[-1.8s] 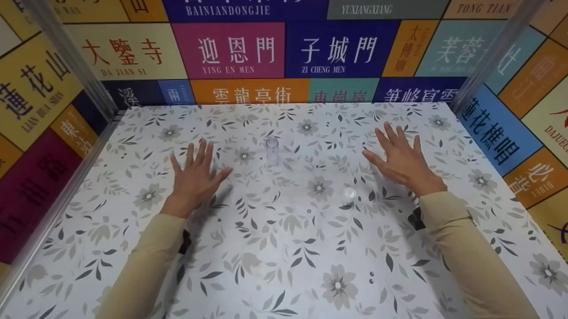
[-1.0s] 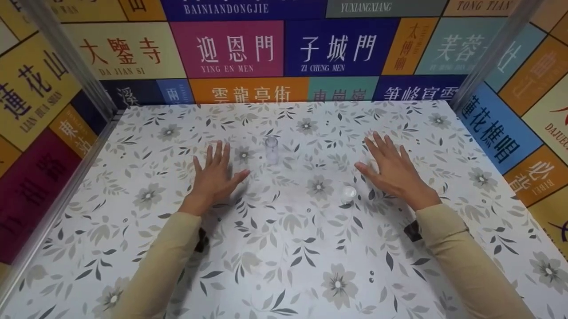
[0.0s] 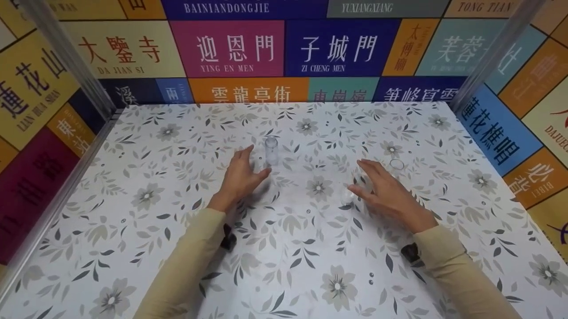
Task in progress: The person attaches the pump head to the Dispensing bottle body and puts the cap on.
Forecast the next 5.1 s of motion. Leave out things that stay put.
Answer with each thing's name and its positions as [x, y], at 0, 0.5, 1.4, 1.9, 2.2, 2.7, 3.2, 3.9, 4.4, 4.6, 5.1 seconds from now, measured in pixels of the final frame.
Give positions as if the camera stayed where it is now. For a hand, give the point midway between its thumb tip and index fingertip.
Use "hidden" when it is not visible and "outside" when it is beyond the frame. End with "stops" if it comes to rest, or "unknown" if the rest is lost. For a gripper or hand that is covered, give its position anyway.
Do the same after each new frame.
white pump head: [350, 195] [349, 195] [348, 195] [348, 195] [346, 193] [339, 186] [330, 173] [314, 153] [296, 144] [293, 139] [282, 130]
left hand: [266, 153] [275, 148] [280, 142] stops
right hand: [359, 169] [355, 178] [349, 192] [349, 195] [346, 193] [340, 186] [333, 170] [313, 148] [298, 139] [294, 134] [288, 124]

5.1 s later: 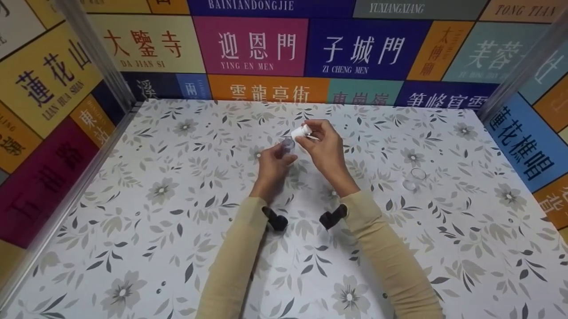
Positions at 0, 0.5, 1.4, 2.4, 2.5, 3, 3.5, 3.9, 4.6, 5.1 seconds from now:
white pump head: [301, 132] [299, 125] [289, 131] stops
right hand: [307, 126] [303, 120] [294, 127] stops

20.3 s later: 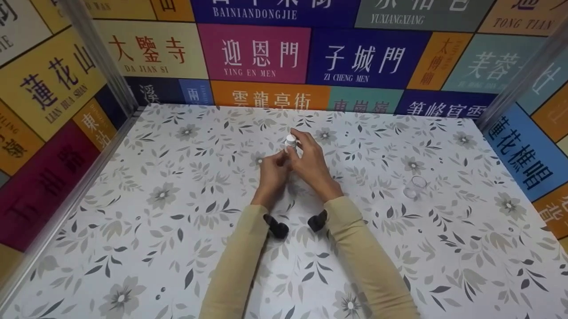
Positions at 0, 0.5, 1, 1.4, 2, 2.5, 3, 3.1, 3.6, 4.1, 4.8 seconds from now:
right hand: [294, 134] [296, 135] [294, 137] [293, 138] [295, 136] [304, 137] [326, 142] [332, 144] [364, 151] [393, 160] [414, 169]

